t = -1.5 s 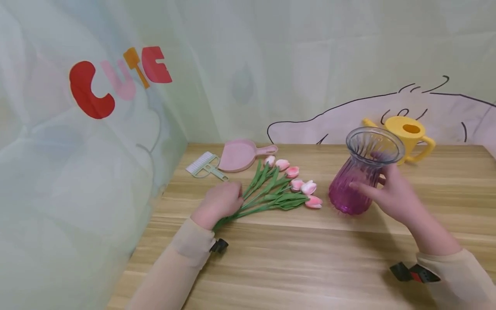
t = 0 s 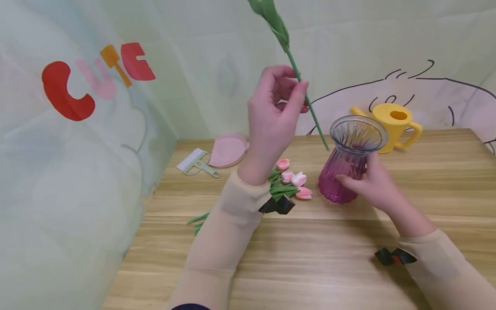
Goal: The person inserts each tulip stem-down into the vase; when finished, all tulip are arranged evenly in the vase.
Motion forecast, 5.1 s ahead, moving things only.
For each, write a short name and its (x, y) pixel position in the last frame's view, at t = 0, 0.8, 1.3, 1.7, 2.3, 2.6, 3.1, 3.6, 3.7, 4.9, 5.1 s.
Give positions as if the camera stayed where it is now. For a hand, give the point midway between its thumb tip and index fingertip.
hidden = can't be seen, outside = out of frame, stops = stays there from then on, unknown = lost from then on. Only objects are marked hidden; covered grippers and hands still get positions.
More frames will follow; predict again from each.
pale pink tulip: (286, 47) (326, 73) (338, 139) stops
pink tulip: (250, 178) (250, 178) (250, 178) (250, 178) (243, 182) (242, 182) (240, 164) (247, 126) (249, 119) (310, 43) (295, 43)
left hand: (294, 85) (324, 101) (318, 134) (251, 174) (228, 192) (223, 195) (220, 180) (227, 152) (229, 147) (309, 76) (305, 73)

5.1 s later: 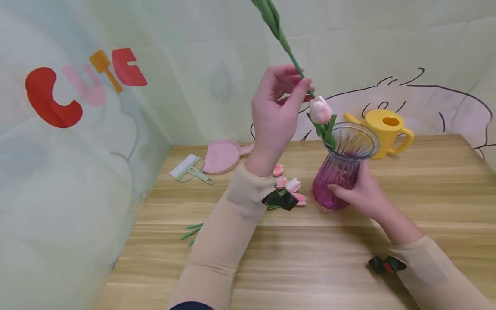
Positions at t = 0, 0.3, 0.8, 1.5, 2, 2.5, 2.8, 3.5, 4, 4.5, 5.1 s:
pink tulip: (288, 49) (301, 55) (289, 80) (328, 134) stops
pink tulip: (251, 193) (251, 193) (251, 193) (251, 193) (251, 193) (249, 194) (247, 195) (235, 160) (234, 86) (279, 41) (306, 63)
left hand: (298, 79) (307, 87) (308, 103) (272, 139) (231, 193) (226, 207) (222, 209) (218, 180) (234, 125) (291, 83) (310, 102)

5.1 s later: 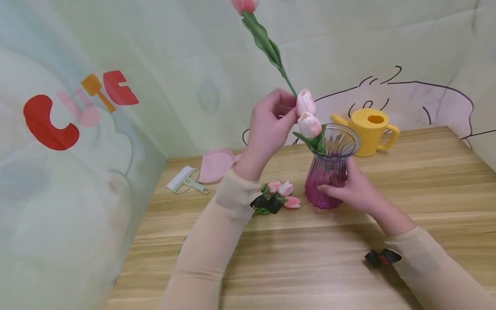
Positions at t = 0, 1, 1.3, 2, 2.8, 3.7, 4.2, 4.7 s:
pink tulip: (282, 71) (290, 135) (285, 137) stops
pink tulip: (249, 203) (249, 203) (249, 203) (247, 204) (222, 158) (226, 67) (278, 78) (316, 97)
left hand: (290, 107) (271, 130) (242, 181) (223, 218) (212, 176) (246, 94) (286, 103) (302, 112)

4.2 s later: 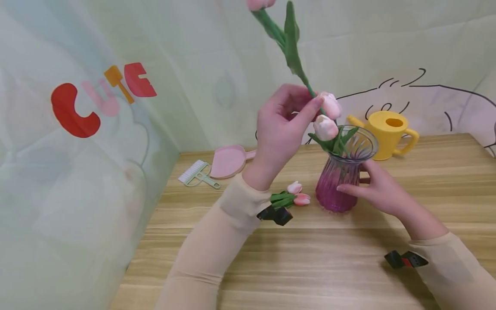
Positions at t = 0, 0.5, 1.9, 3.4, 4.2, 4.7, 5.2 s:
pink tulip: (301, 76) (338, 97) (342, 131) stops
pale pink tulip: (273, 201) hidden (266, 203) (236, 99) (276, 85) (280, 125) (320, 158)
purple ribbed glass vase: (343, 171) (343, 172) (340, 181) stops
left hand: (308, 101) (323, 111) (234, 213) (245, 125) (285, 111) (289, 108) (286, 138)
right hand: (330, 170) (330, 171) (325, 179) stops

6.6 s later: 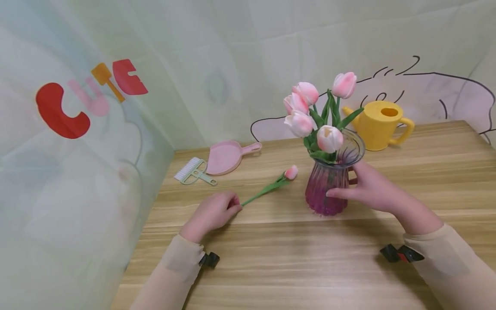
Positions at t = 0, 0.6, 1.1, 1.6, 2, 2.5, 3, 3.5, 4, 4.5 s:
pink tulip: (262, 192) (259, 173) (259, 144) (264, 124) (273, 100) (276, 53) (256, 40) (271, 113) (301, 129) (315, 149)
left hand: (231, 207) (228, 191) (232, 173) (245, 161) (259, 144) (277, 108) (279, 93) (296, 116) (304, 138) (277, 150)

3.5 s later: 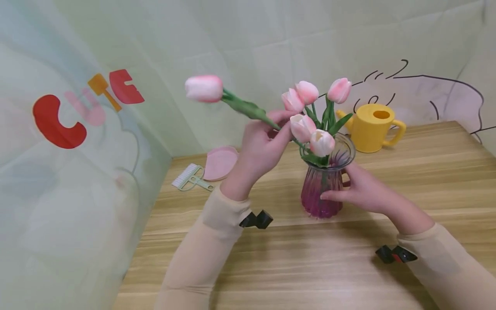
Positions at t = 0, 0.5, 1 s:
pink tulip: (264, 118) (294, 133) (308, 152)
left hand: (288, 121) (297, 142) (271, 154)

